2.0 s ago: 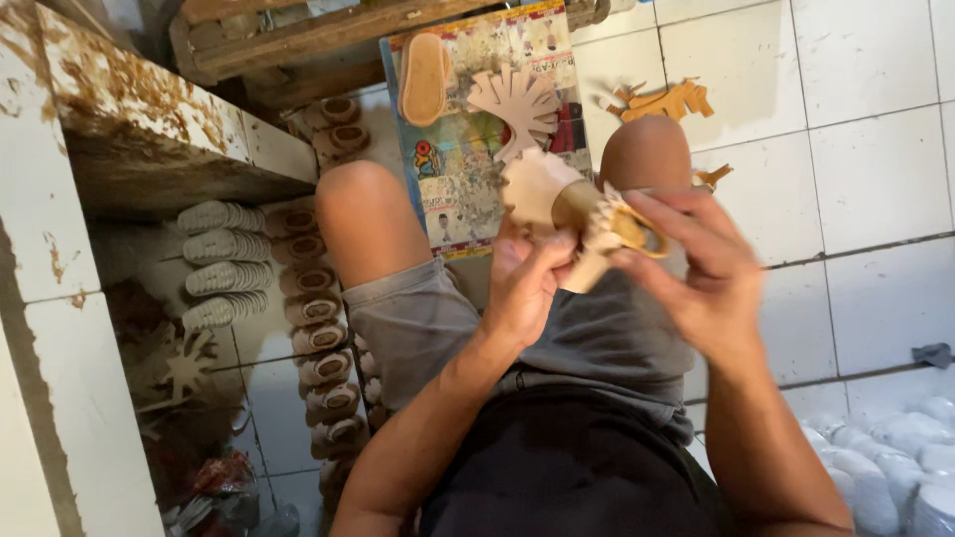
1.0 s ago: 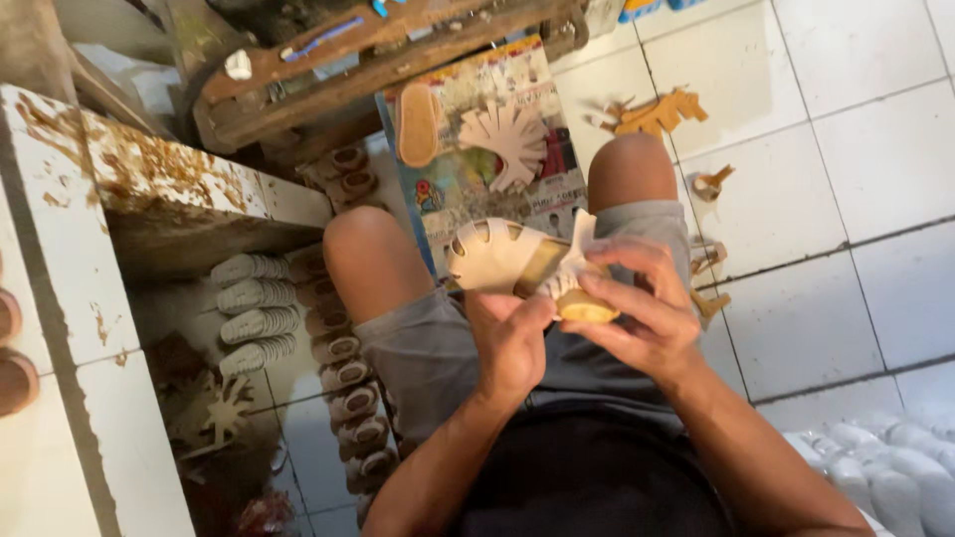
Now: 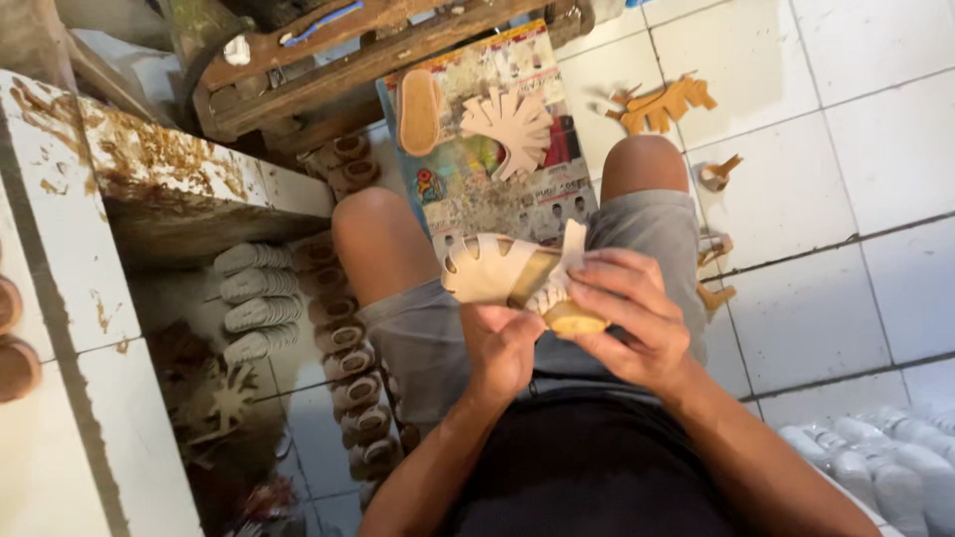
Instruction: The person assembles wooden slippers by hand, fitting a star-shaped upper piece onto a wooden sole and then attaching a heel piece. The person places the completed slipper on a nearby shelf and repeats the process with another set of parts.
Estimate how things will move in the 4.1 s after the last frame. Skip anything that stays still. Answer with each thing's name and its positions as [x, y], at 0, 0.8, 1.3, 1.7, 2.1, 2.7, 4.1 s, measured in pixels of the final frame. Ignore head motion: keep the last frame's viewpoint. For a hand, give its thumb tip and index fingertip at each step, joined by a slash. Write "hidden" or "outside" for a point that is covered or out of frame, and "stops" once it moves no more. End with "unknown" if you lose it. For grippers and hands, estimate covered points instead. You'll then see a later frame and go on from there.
beige strapped sandal on a wooden last: [525, 279] [524, 197] [543, 180] [399, 290] [404, 289] [410, 289] [452, 324]
left hand: [532, 322]/[512, 257] [547, 251]/[512, 231] [538, 259]/[508, 243] [409, 293]/[386, 286] [404, 292]/[388, 285] [407, 285]/[392, 280] [437, 357]/[421, 349]
right hand: [559, 327]/[576, 281] [583, 228]/[569, 203] [584, 249]/[574, 235] [428, 302]/[405, 267] [403, 280]/[407, 266] [414, 275]/[409, 264] [432, 312]/[416, 300]

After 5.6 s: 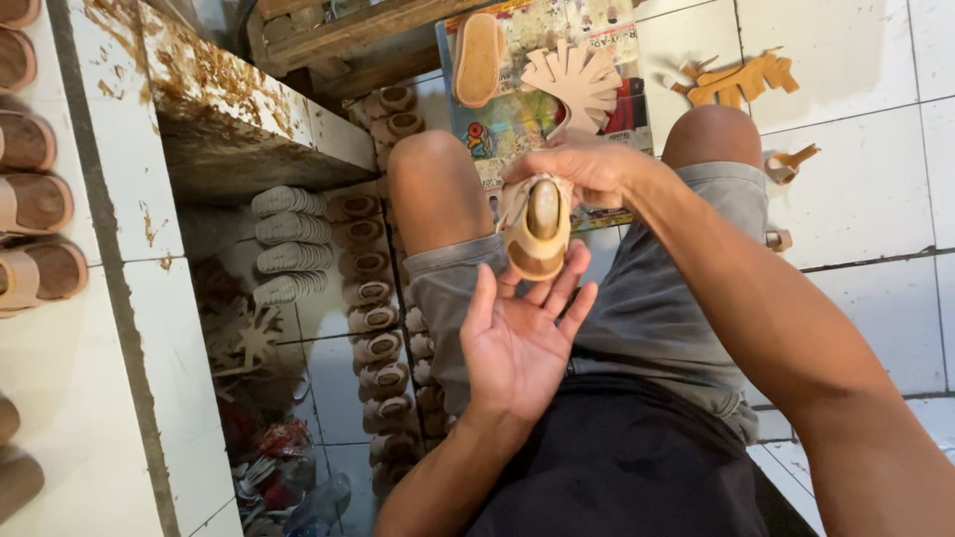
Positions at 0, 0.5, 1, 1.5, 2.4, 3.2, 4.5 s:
beige strapped sandal on a wooden last: [539, 224] [540, 249] [470, 233] [472, 238] [485, 255] [541, 172] [578, 322]
left hand: [479, 267]/[535, 249] [489, 268]/[554, 260] [459, 270]/[432, 261] [466, 273]/[435, 267] [467, 279]/[450, 271] [531, 226]/[495, 147] [569, 331]/[560, 288]
right hand: [513, 170]/[509, 183] [524, 209]/[555, 182] [467, 227]/[443, 186] [454, 218]/[444, 209] [471, 258]/[451, 218] [568, 215]/[544, 171] [621, 294]/[593, 260]

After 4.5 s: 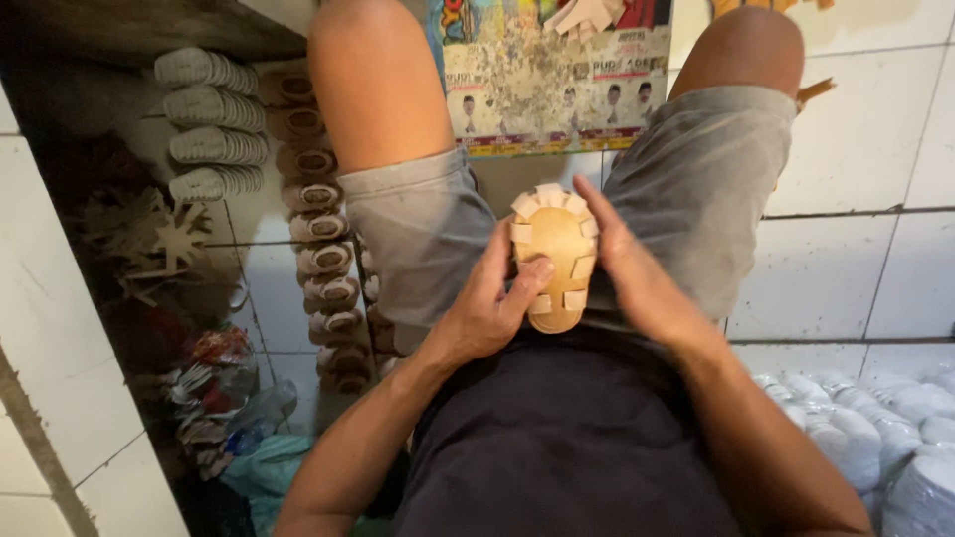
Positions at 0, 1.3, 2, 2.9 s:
beige strapped sandal on a wooden last: [554, 257] [565, 299] [545, 212] [577, 198]
left hand: [543, 266]/[538, 214] [561, 286]/[568, 277] [452, 166]/[548, 130] [600, 252]/[528, 141]
right hand: [610, 230]/[581, 184] [592, 282]/[576, 253] [579, 335]/[599, 299] [622, 169]/[572, 160]

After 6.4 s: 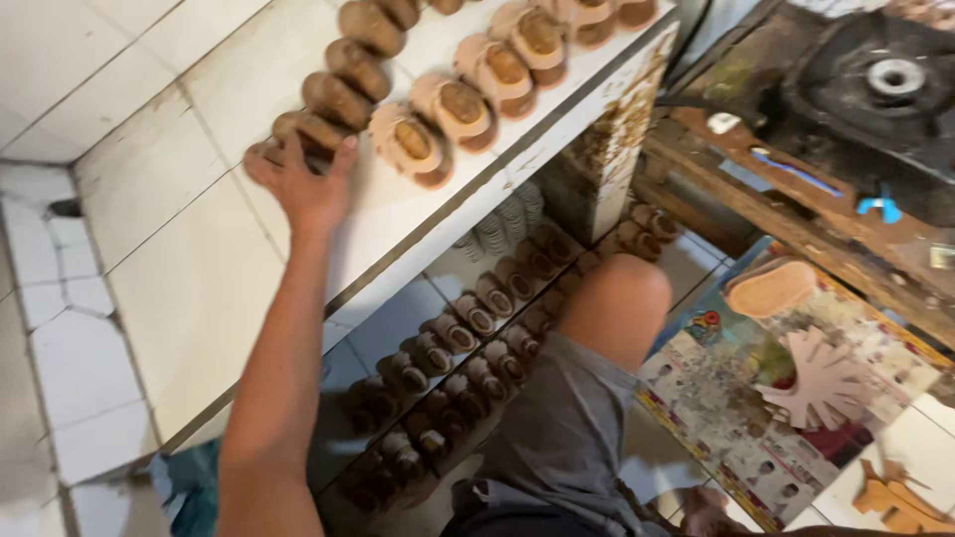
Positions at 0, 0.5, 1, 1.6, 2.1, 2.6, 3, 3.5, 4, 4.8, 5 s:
wooden shoe last: hidden hidden hidden [757, 449] [739, 431] [753, 438] [753, 442] [811, 412] [845, 475] [829, 462] [753, 381]
tan oval insole: [773, 288] [773, 288] [773, 288] [773, 288] [773, 288] [767, 285] [738, 296] [747, 364] [811, 398] [788, 392] hidden

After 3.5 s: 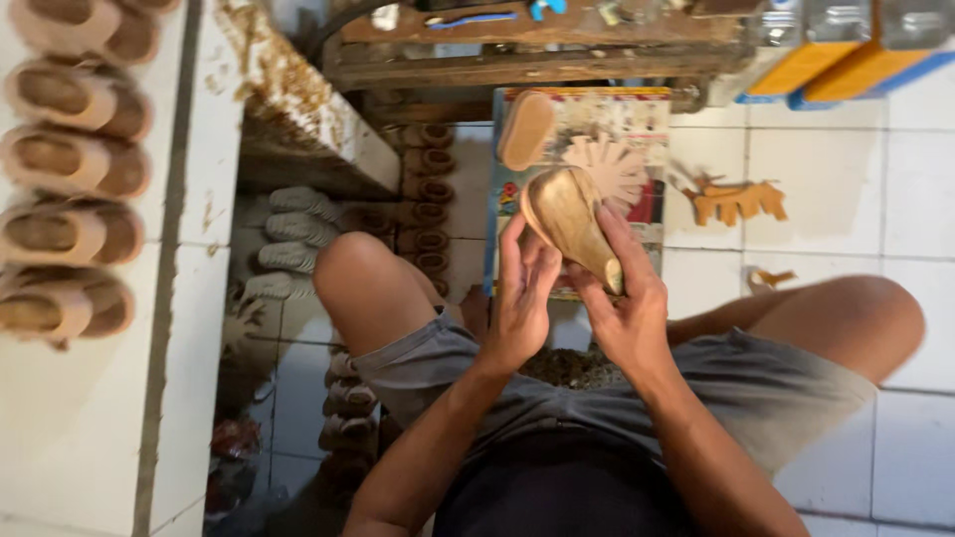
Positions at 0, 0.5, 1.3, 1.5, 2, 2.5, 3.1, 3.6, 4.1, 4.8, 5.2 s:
wooden shoe last: [573, 227] [615, 258] [606, 254] [531, 232] [554, 260] [611, 184] [637, 234] [644, 273] [569, 278] [583, 384] [584, 430]
tan oval insole: [537, 209] [586, 201] [573, 208] hidden hidden hidden [609, 177] [627, 194] hidden hidden hidden
star-shaped beige upper piece: [609, 169] [609, 169] [609, 169] [609, 169] [604, 171] [669, 163] [699, 250] [712, 292] [679, 251] [581, 344] [578, 397]
left hand: [553, 256]/[530, 209] [641, 326]/[570, 195] [625, 309]/[569, 199] [545, 258]/[495, 197] [564, 268]/[532, 224] [635, 166]/[600, 140] [653, 308]/[600, 161] [659, 353]/[610, 205] [588, 306]/[552, 231] [593, 428]/[583, 310] [590, 485]/[593, 361]
right hand: [581, 274]/[605, 213] [620, 302]/[665, 260] [612, 308]/[646, 263] [593, 293]/[619, 237] [587, 181]/[615, 166] [681, 142]/[674, 143] [627, 290]/[686, 247] [632, 324]/[689, 295] [676, 290]/[723, 259] [602, 362]/[656, 269] [596, 403]/[593, 371]

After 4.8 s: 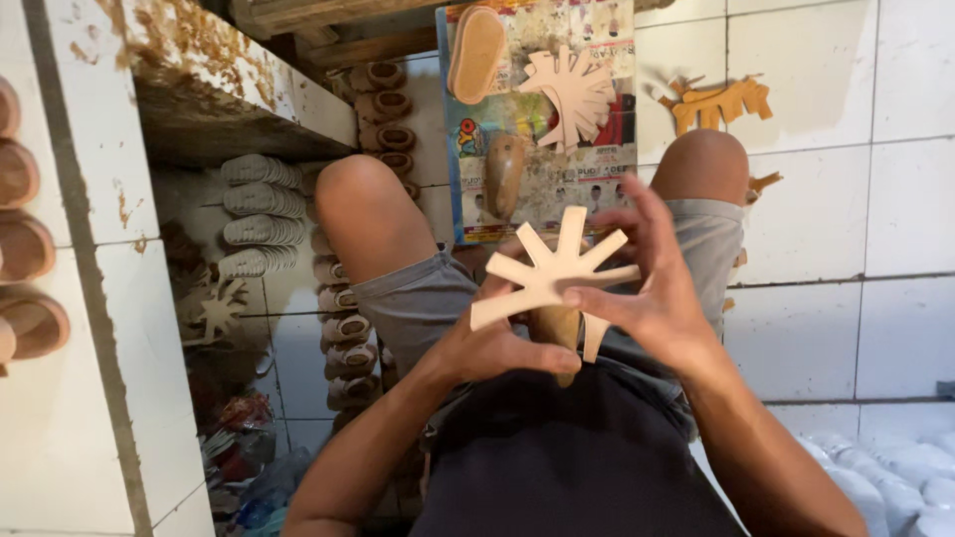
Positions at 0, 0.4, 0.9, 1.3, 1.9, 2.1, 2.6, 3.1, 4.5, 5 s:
wooden shoe last: [554, 321] [560, 365] [545, 422] [545, 424] [550, 432] [549, 435] [550, 438] [549, 440] [547, 445] [542, 455]
star-shaped beige upper piece: [552, 279] [557, 328] [532, 383] [531, 381] [540, 374] [538, 374] [536, 373] [537, 374] [533, 382] [531, 398]
left hand: [566, 364]/[548, 245] [568, 418]/[562, 297] [554, 476]/[540, 347] [554, 480]/[537, 347] [538, 404]/[539, 363] [538, 408]/[537, 364] [541, 411]/[537, 366] [542, 416]/[538, 366] [538, 423]/[535, 370] [523, 438]/[511, 382]
right hand: [568, 297]/[618, 191] [568, 338]/[566, 305] [554, 397]/[554, 367] [552, 399]/[550, 372] [556, 405]/[555, 378] [557, 405]/[556, 377] [557, 405]/[554, 375] [557, 412]/[553, 384] [559, 420]/[543, 381] [560, 440]/[544, 348]

